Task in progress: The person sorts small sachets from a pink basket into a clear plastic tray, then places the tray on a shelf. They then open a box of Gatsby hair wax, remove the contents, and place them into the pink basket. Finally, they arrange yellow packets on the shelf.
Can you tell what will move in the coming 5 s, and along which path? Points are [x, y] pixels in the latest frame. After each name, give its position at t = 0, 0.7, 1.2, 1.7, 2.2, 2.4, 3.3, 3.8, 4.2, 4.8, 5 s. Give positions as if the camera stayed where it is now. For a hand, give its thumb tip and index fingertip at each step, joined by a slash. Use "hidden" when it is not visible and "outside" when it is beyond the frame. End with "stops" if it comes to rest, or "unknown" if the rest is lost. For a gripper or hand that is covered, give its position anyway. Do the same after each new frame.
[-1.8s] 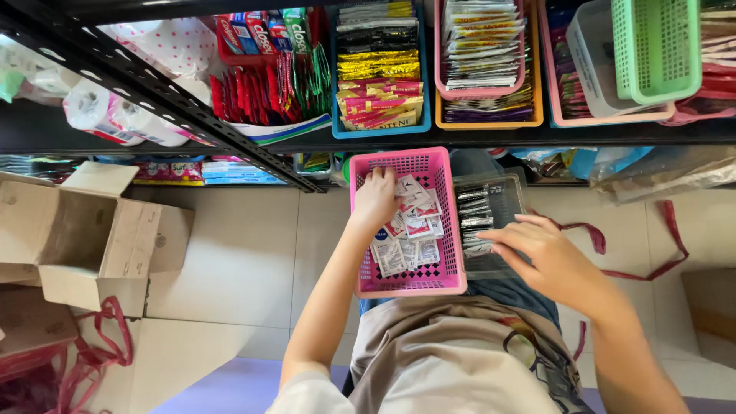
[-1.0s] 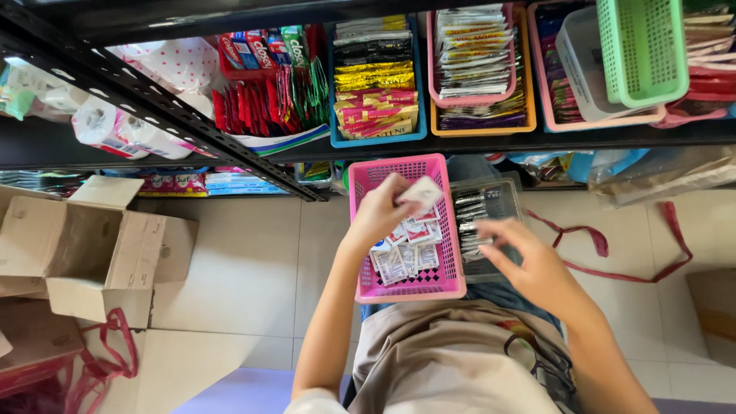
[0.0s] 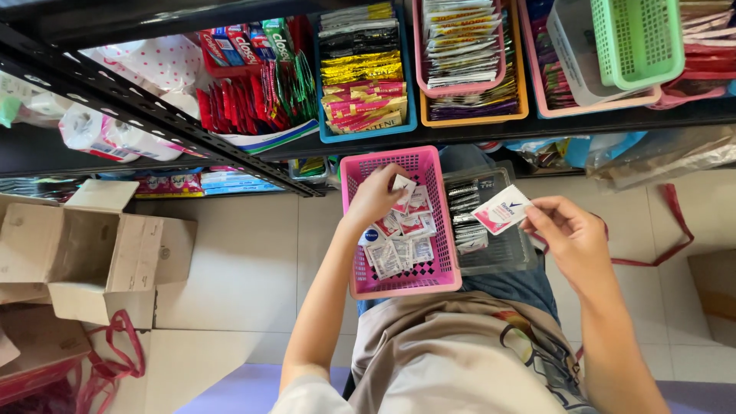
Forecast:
white and red sachet: [503, 209] [486, 245] hidden hidden hidden hidden hidden hidden hidden hidden hidden
white and red sachet: [401, 192] [473, 249] hidden hidden hidden hidden hidden hidden hidden hidden hidden
white and red sachet: [419, 199] [419, 199] [419, 199] [419, 199] [419, 199] [419, 199] [417, 189] [464, 209] [494, 209] [497, 241] [498, 242]
left hand: [405, 196]/[401, 173] [467, 255]/[459, 240] [473, 254]/[479, 235] [468, 246]/[478, 222] [467, 247]/[476, 221] [470, 242]/[466, 222] [417, 201]/[402, 181] [432, 198]/[433, 180] [414, 225]/[406, 194] [404, 209]/[401, 193] [412, 211]/[408, 202]
right hand: [533, 212]/[527, 209] [503, 245]/[497, 236] [495, 246]/[497, 237] [505, 246]/[500, 234] [510, 260]/[492, 257] [510, 257]/[489, 256] [506, 245]/[485, 239] [480, 210]/[480, 200] [511, 211]/[510, 203] [512, 235]/[509, 226] [512, 236]/[508, 228]

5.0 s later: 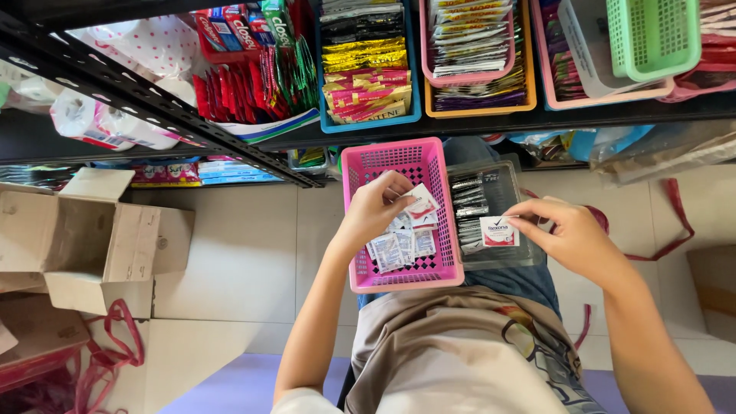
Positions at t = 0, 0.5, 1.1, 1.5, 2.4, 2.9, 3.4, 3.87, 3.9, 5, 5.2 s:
white and red sachet: [499, 231] [498, 239] [482, 237] hidden hidden hidden hidden hidden hidden hidden hidden
white and red sachet: [419, 201] [455, 220] [472, 239] hidden hidden hidden hidden hidden hidden hidden hidden
white and red sachet: hidden [393, 178] [393, 178] [393, 178] [393, 178] [397, 180] [437, 177] [469, 196] [470, 197] [479, 210] [480, 211]
left hand: [412, 200]/[409, 190] [443, 219]/[437, 209] [463, 241]/[456, 228] [474, 248]/[471, 238] [477, 247]/[471, 218] [393, 189]/[377, 169] [426, 182]/[416, 175] [404, 249]/[404, 213] [401, 258]/[405, 216] [394, 248]/[386, 211] [391, 243]/[385, 211]
right hand: [514, 226]/[510, 217] [513, 237]/[506, 227] [494, 234]/[498, 226] [491, 239]/[494, 229] [497, 239]/[496, 225] [488, 226]/[483, 212] [485, 207]/[492, 163] [493, 198]/[490, 195] [494, 198]/[491, 194] [504, 211]/[500, 207] [504, 214]/[501, 209]

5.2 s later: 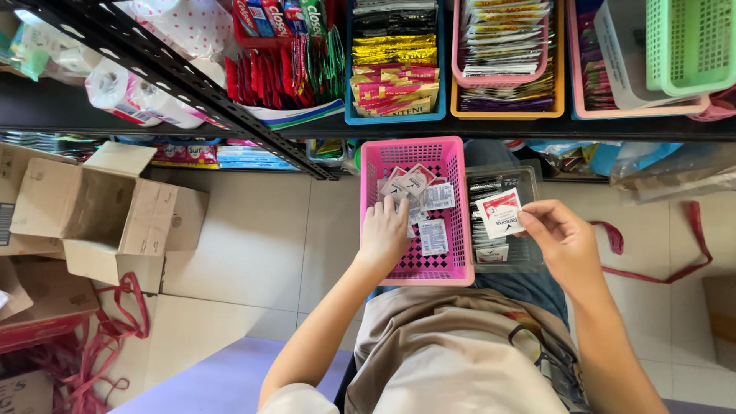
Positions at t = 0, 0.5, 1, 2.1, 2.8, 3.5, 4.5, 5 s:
white and red sachet: [501, 213] [498, 217] [438, 272] [433, 296] stops
left hand: [405, 239]/[403, 206] [412, 243]/[392, 221] [396, 220]/[393, 209] [419, 226]/[405, 200] [413, 196]/[408, 186] [381, 226]/[389, 206] [430, 248]/[427, 225] [436, 256]/[436, 222]
right hand: [525, 218]/[521, 213] [521, 223]/[517, 217] [457, 268]/[455, 262] [449, 290]/[449, 283] stops

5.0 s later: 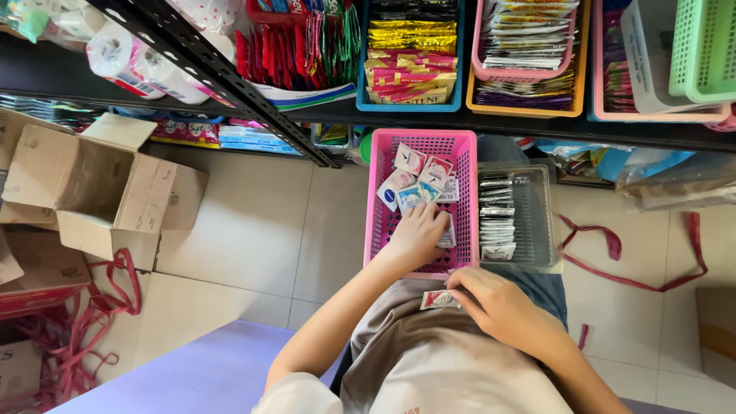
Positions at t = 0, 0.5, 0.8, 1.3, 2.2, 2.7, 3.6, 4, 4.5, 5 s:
white and red sachet: [440, 300] [440, 301] [441, 301] [442, 303] [441, 301] [441, 301] [439, 301] [453, 300] [527, 292] [529, 297]
white and pink sachet: [446, 232] [441, 215] [447, 207] stops
white and blue sachet: [425, 193] hidden hidden hidden hidden [435, 161] [431, 199] stops
white sachet with printed back: [449, 190] [449, 190] [449, 190] [448, 183] [448, 172] [440, 168] [426, 161] stops
left hand: [442, 255]/[444, 220] [446, 227]/[436, 219] [417, 200]/[415, 176] [446, 211]/[448, 183] [436, 169]/[433, 162] [422, 157]/[417, 155] [421, 194]/[423, 185] [486, 253]/[494, 233] [490, 281]/[489, 263] [493, 284]/[488, 257]
right hand: [454, 295]/[455, 286] [455, 295]/[455, 287] [454, 296]/[454, 287] [455, 299]/[455, 289] [454, 295]/[456, 288] [454, 296]/[454, 287] [452, 296]/[452, 287] [469, 297]/[469, 287] [544, 290]/[539, 278] [543, 291]/[538, 282]

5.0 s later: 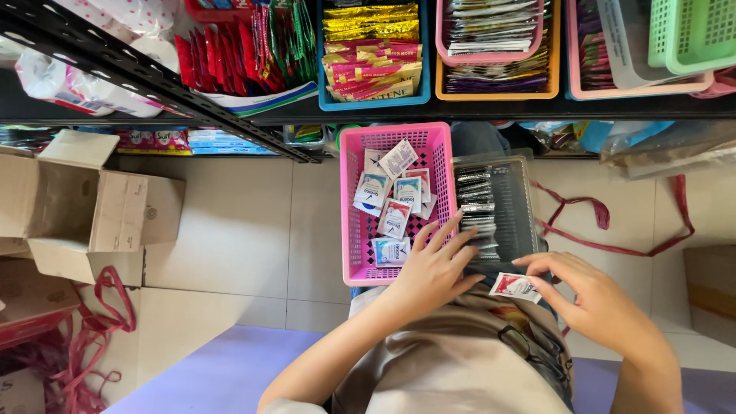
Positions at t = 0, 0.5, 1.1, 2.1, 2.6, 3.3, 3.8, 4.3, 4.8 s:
white and red sachet: [516, 287] [515, 287] [519, 264] [515, 236] [478, 246] hidden hidden hidden hidden
white and red sachet: [394, 219] [394, 219] [394, 219] [394, 219] [394, 219] [367, 191] [348, 172] [407, 205] [483, 247]
white and red sachet: [420, 182] [420, 182] [420, 182] [420, 182] [420, 182] hidden hidden [487, 172] [540, 212]
left hand: [479, 276]/[472, 249] [485, 275]/[479, 234] [484, 274]/[481, 248] [435, 229]/[435, 216] [386, 204]/[386, 190] [394, 222]/[395, 210] [352, 186]/[329, 168] [403, 210]/[397, 181] [482, 249]/[477, 234]
right hand: [530, 281]/[524, 271] [529, 280]/[531, 273] [543, 263]/[541, 253] [537, 237]/[530, 222] [478, 256]/[472, 244] [435, 194]/[427, 169] [432, 206]/[427, 174] [495, 180]/[484, 149] [553, 217]/[567, 198]

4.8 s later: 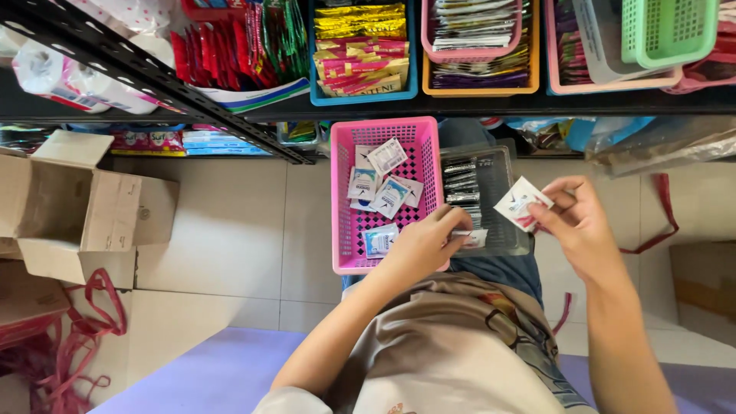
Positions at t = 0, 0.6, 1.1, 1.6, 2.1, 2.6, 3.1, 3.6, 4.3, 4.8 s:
white and red sachet: [523, 204] [501, 220] [464, 240] hidden hidden hidden hidden hidden hidden hidden
white and pink sachet: [411, 191] [411, 191] [411, 191] [411, 191] [411, 191] [411, 191] [406, 186] [403, 182] [395, 174] [469, 144]
white and blue sachet: [390, 197] [390, 197] [390, 197] [390, 197] [390, 197] [390, 197] [399, 199] [405, 201] [404, 224] [404, 224]
left hand: [468, 240]/[464, 225] [460, 237]/[460, 235] [455, 232]/[454, 221] [458, 231]/[460, 214] [477, 242]/[481, 205] [481, 244]/[483, 238] [429, 200]/[433, 188] [407, 225]/[405, 197] [376, 191]/[370, 170] [385, 197]/[384, 167]
right hand: [536, 209]/[549, 190] [504, 234]/[507, 189] [480, 248]/[474, 239] [481, 249]/[474, 241] [504, 250]/[498, 231] [510, 241]/[504, 229] [509, 239]/[502, 223] [428, 190]/[419, 175] [413, 176]/[409, 167] [489, 147]/[490, 146]

